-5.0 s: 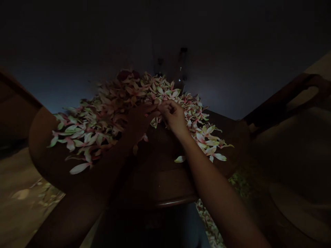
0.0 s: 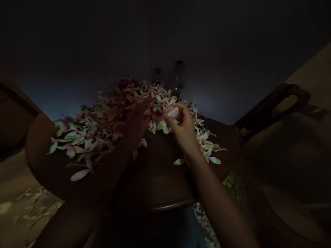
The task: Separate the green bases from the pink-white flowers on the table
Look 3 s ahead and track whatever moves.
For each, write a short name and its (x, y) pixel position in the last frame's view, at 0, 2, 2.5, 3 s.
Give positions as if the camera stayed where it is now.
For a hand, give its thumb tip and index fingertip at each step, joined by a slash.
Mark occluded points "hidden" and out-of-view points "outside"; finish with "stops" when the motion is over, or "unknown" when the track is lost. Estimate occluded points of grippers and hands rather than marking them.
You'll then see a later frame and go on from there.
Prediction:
bunch of pink-white flowers: (209, 147) outside hidden hidden
right hand: (167, 116)/(171, 108) outside/(225, 241) (241, 231)/(234, 217) (207, 131)/(203, 130)

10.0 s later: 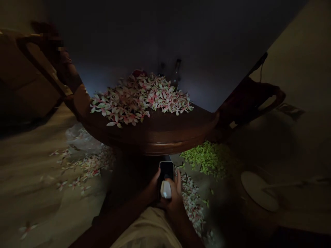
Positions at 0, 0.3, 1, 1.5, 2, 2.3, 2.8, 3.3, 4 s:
smartphone: (166, 172) (166, 180) (172, 182) (167, 182) (166, 181) (167, 180) (166, 175) (166, 174) (169, 185)
small white case: (166, 189) (192, 188) (188, 161) (170, 153) (171, 155) (172, 154) (180, 155) (181, 161) (168, 176)
left hand: (161, 168)/(173, 176) (159, 166)/(174, 172) (160, 171)/(173, 176) (162, 171)/(175, 175) (161, 170)/(174, 175) (161, 171)/(174, 175) (160, 171)/(172, 171) (162, 170)/(171, 170) (171, 178)/(173, 175)
right hand: (163, 195)/(166, 179) (185, 190)/(190, 178) (180, 161)/(182, 156) (168, 159)/(166, 149) (169, 161)/(167, 150) (170, 159)/(167, 150) (175, 159)/(176, 151) (177, 164)/(178, 156) (167, 183)/(171, 167)

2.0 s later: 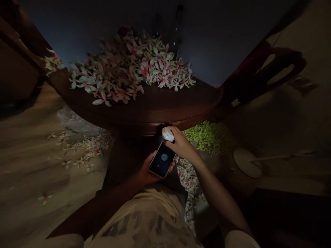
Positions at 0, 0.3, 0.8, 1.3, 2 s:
smartphone: (163, 160) (163, 159) (163, 154) (164, 153) (167, 162)
small white case: (168, 135) (169, 134) (178, 134) (179, 140) (165, 155)
left hand: (158, 150)/(171, 154) (158, 151)/(171, 154) (157, 150)/(169, 150) (159, 150)/(168, 149) (168, 156)/(170, 153)
right hand: (166, 141)/(164, 130) (166, 139)/(164, 129) (172, 138)/(174, 130) (175, 143)/(176, 135) (164, 161)/(169, 146)

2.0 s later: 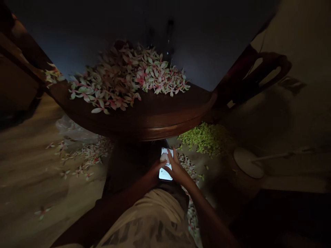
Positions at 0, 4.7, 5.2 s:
left hand: (167, 161)/(169, 157) (134, 114)/(134, 113) (138, 93)/(137, 97)

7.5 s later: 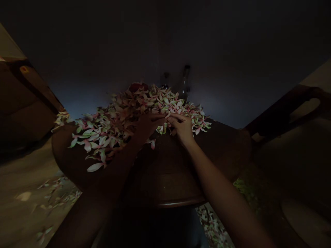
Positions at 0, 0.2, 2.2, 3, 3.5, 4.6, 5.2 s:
pink-white flower: (167, 119) (167, 119) (216, 138) (220, 150) stops
pink-white flower: hidden hidden hidden (168, 117) (171, 120) hidden (220, 145)
pink-white flower: hidden hidden hidden hidden hidden (149, 112) (169, 115)
left hand: (166, 120)/(166, 117) (166, 120)/(166, 117) (145, 104)/(150, 111) (164, 118)/(167, 114) (168, 121)/(169, 117) (148, 109)/(150, 112) (168, 119)/(168, 115)
right hand: (167, 117)/(166, 115) (167, 117)/(166, 115) (216, 139)/(217, 142) (166, 116)/(167, 119) (170, 119)/(171, 121) unknown

